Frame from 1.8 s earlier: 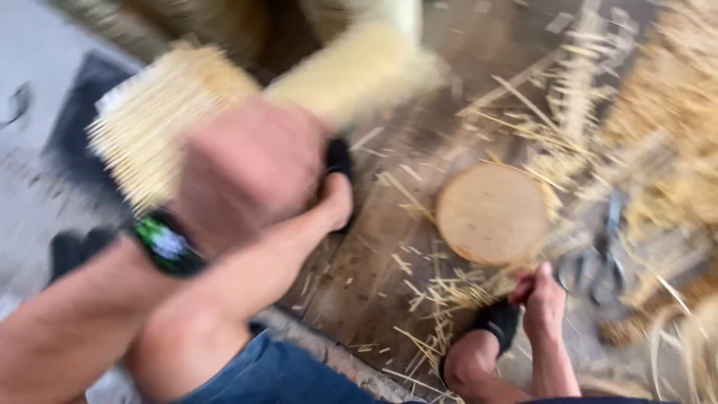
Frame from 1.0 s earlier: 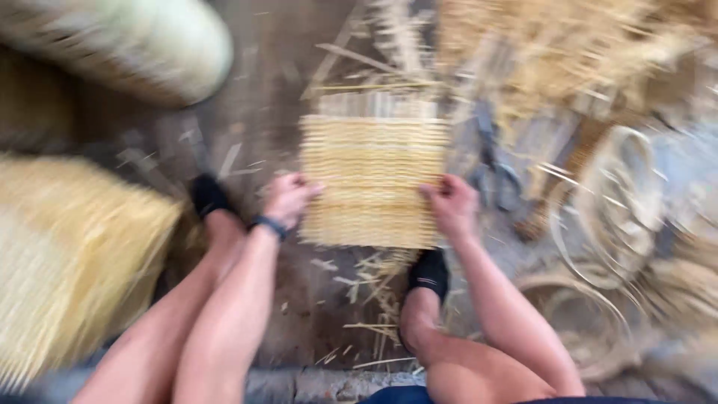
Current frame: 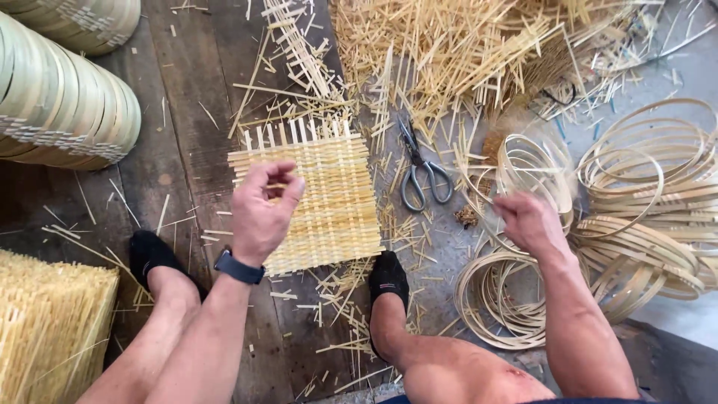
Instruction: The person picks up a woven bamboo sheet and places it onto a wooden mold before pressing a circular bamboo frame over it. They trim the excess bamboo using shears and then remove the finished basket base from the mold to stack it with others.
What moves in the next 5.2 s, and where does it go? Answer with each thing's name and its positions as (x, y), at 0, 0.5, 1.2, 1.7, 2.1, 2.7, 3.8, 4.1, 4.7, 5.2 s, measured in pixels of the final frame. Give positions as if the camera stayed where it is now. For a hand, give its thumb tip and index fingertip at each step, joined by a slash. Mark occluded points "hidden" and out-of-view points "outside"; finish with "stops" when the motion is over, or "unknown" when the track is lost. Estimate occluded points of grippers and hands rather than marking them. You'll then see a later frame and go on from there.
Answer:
woven bamboo sheet: (312, 200) (312, 200) (312, 200) (312, 200) (312, 200) (312, 200) (312, 200) (312, 200) (313, 166) (314, 184)
circular bamboo frame: (536, 174) (430, 244) (342, 288) (315, 208) (323, 243) (306, 197) (311, 192) (310, 197) (319, 175) (315, 185)
left hand: (296, 178)/(288, 163) (328, 154)/(332, 148) (281, 174)/(304, 225) (214, 190)/(238, 202) (255, 183)/(253, 206) (247, 196)/(245, 196) (260, 204)/(254, 202) (262, 208)/(255, 206) (293, 141)/(299, 137) (296, 129)/(293, 142)
right hand: (501, 202)/(496, 196) (442, 248)/(426, 243) (302, 227)/(284, 223) (382, 164)/(362, 176) (371, 164)/(380, 195) (356, 176)/(365, 167) (355, 176)/(361, 167) (355, 179)/(361, 170) (295, 238)/(280, 203) (320, 130)/(326, 140)

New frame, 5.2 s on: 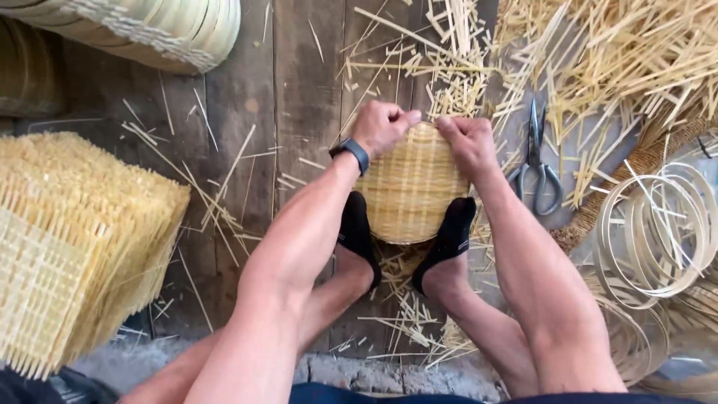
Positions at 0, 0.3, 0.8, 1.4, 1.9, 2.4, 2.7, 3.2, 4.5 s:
woven bamboo sheet: (413, 183) (411, 227) (402, 260) (435, 259) (411, 246) (425, 262) (439, 252) (433, 250) (439, 254)
round wooden mold: hidden hidden (388, 198) (402, 199) (399, 202) (410, 213) (417, 210) (409, 211) (410, 214)
circular bamboo frame: (413, 183) (404, 179) (388, 200) (401, 201) (396, 204) (406, 214) (415, 212) (406, 213) (408, 217)
metal shears: (535, 163) (535, 163) (511, 169) (511, 198) (470, 217) (480, 210) (482, 203) (488, 198) (481, 200)
left hand: (416, 118)/(405, 129) (414, 146)/(406, 118) (377, 248)/(376, 229) (409, 218)/(427, 183) (398, 228)/(422, 187) (434, 226)/(401, 175) (434, 232)/(408, 170) (429, 241)/(420, 175) (451, 227)/(414, 179)
right hand: (441, 127)/(441, 138) (528, 122)/(519, 121) (511, 224)/(528, 210) (502, 235)/(503, 224) (453, 244)/(461, 250) (492, 224)/(508, 216) (495, 215)/(511, 209) (494, 213)/(516, 206) (491, 218)/(516, 198)

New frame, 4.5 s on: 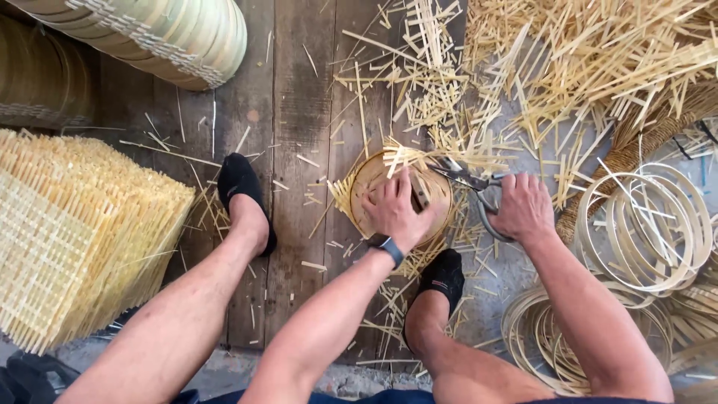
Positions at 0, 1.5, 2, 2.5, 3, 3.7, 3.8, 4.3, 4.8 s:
woven bamboo sheet: (398, 200) (404, 200) (404, 201) (398, 196) (417, 202) (409, 205) (409, 201) (408, 182) (442, 171)
round wooden mold: (402, 196) (405, 199) (407, 198) (399, 196) (415, 203) (409, 204) (409, 199) (408, 180) (440, 197)
circular bamboo frame: (399, 199) (404, 200) (404, 201) (398, 196) (417, 202) (409, 205) (409, 201) (408, 182) (442, 171)
metal shears: (476, 186) (469, 184) (482, 191) (512, 174) (520, 179) stops
left hand: (442, 208)/(405, 161) (430, 218)/(410, 160) (403, 217)/(429, 177) (399, 212)/(422, 176) (428, 152)/(425, 150) (371, 184)/(364, 178) (368, 186)/(359, 180) (378, 215)/(382, 209) (415, 186)/(412, 163)
right hand: (485, 203)/(510, 184) (487, 195)/(504, 186) (494, 203)/(511, 195) (500, 190)/(522, 195) (461, 195)/(463, 193) (454, 216)/(453, 217) (454, 216)/(452, 217) (440, 218)/(438, 220) (434, 198)/(436, 180)

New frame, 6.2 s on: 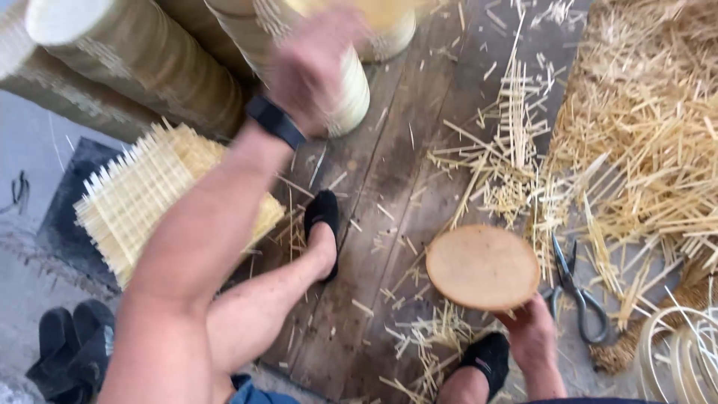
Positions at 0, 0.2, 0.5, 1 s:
woven bamboo sheet: (359, 13) outside outside outside
round wooden mold: (482, 267) (491, 291) stops
circular bamboo frame: (359, 16) outside outside outside
right hand: (534, 299)/(519, 285) (553, 307)/(530, 289) (544, 311)/(529, 296) (531, 305)/(526, 296)

